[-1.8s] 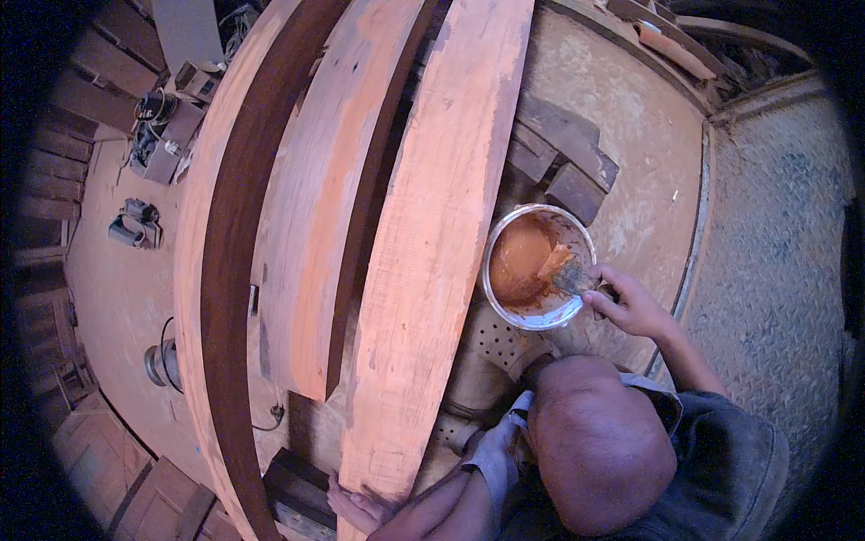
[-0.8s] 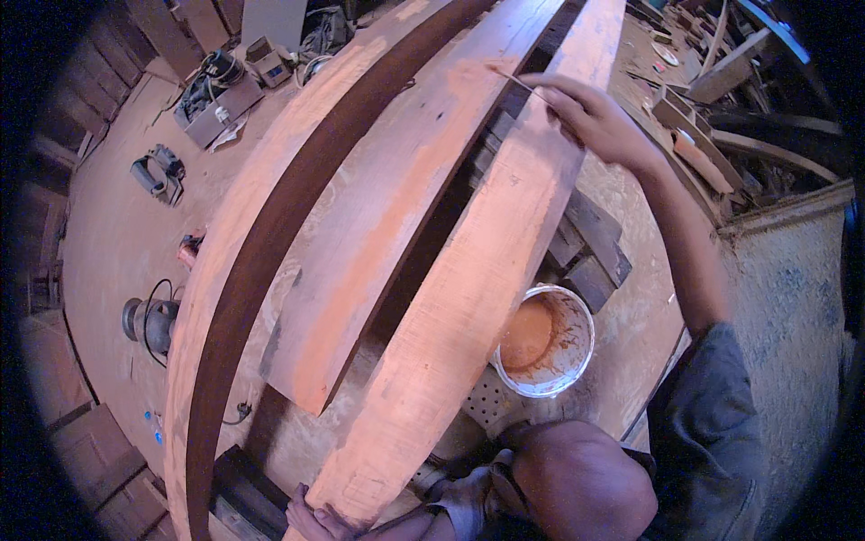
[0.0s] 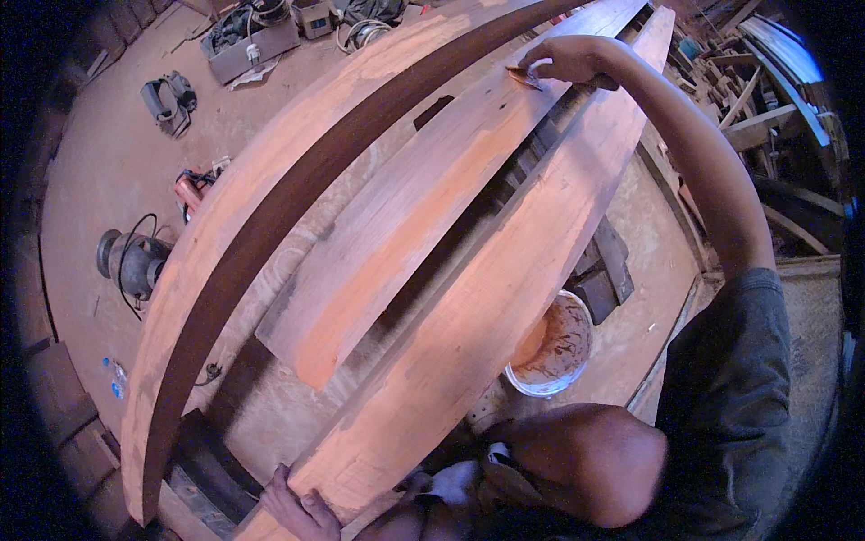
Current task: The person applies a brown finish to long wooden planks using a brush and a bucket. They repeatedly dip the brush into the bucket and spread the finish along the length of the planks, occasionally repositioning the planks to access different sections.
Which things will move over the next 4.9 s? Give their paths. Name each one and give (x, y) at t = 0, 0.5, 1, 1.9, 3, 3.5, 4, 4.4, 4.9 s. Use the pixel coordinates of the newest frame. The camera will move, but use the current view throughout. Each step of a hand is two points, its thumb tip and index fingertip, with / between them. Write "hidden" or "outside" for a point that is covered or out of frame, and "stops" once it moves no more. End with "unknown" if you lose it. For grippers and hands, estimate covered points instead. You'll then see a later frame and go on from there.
metal putty knife with wooden handle: (532, 76) (546, 89) (547, 76) (511, 116) (527, 99) (511, 99) (509, 130) (523, 127) (564, 84)
right hand: (529, 73)/(509, 67) (558, 96)/(550, 89) (556, 80)/(557, 79) (523, 117)/(510, 103) (524, 108)/(519, 95) (517, 102)/(514, 99) (507, 119)/(501, 118) (523, 117)/(519, 119) (565, 87)/(560, 84)

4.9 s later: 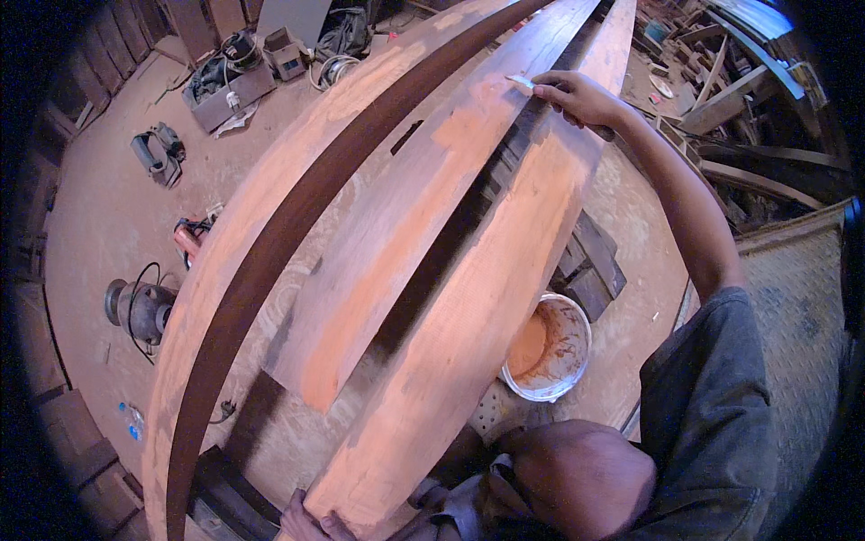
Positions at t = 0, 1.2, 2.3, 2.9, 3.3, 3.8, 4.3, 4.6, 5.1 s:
metal putty knife with wooden handle: (535, 88) (506, 80) (548, 84) (538, 77) (521, 89) (510, 101) (470, 79) (470, 100) (529, 157)
left hand: (329, 511)/(297, 494) (323, 518)/(300, 490) (319, 516)/(298, 491) (321, 514)/(298, 492) (324, 510)/(299, 491) (341, 510)/(299, 487) (344, 514)/(305, 496) (331, 515)/(304, 496) (339, 532)/(301, 513)
right hand: (536, 91)/(532, 88) (509, 77)/(505, 76) (549, 84)/(550, 87) (540, 77)/(564, 82) (514, 89)/(536, 87) (499, 111)/(526, 106) (453, 105)/(455, 98) (456, 122)/(486, 107) (535, 122)/(534, 169)

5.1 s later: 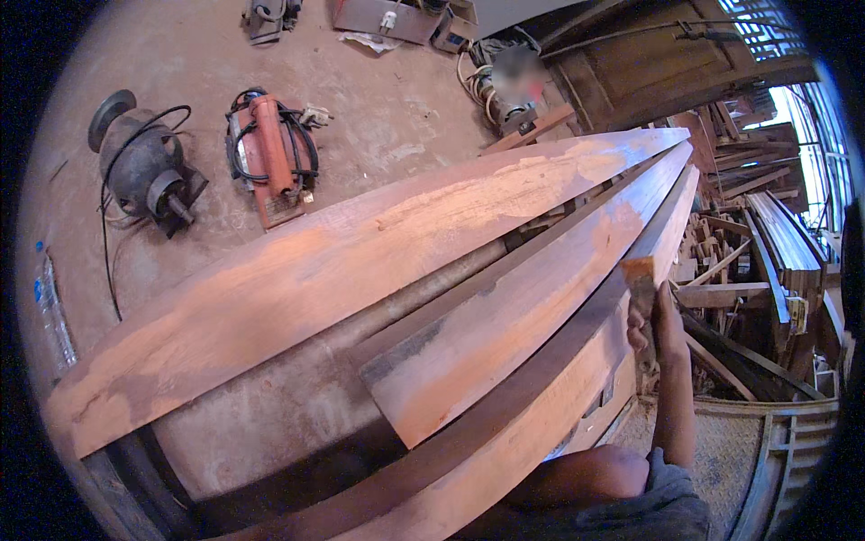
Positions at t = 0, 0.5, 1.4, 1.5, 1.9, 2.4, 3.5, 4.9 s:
metal putty knife with wooden handle: (642, 295) (623, 237) (631, 225) (629, 229) (638, 207) (627, 213) (636, 242) (638, 208)
left hand: outside/(289, 540) (309, 540)/(257, 519) outside outside outside outside outside outside
right hand: (664, 279)/(637, 303) (635, 237)/(629, 233) (637, 236)/(635, 219) (632, 239)/(630, 224) (643, 214)/(636, 211) (634, 218)/(629, 216) (639, 236)/(632, 233) (639, 207)/(634, 201)

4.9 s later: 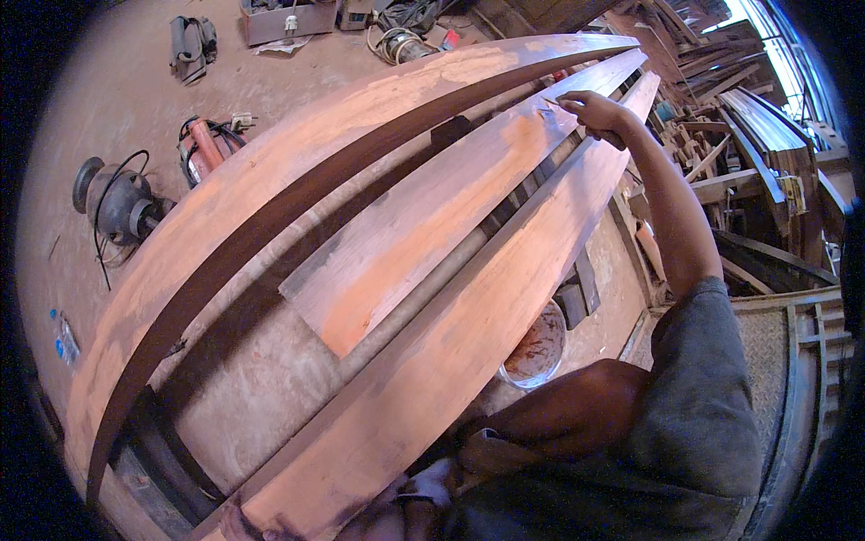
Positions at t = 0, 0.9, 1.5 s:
metal putty knife with wooden handle: (565, 107) (566, 122) (578, 127)
right hand: (563, 105)/(561, 103) (569, 125)/(560, 123) (582, 130)/(575, 122)

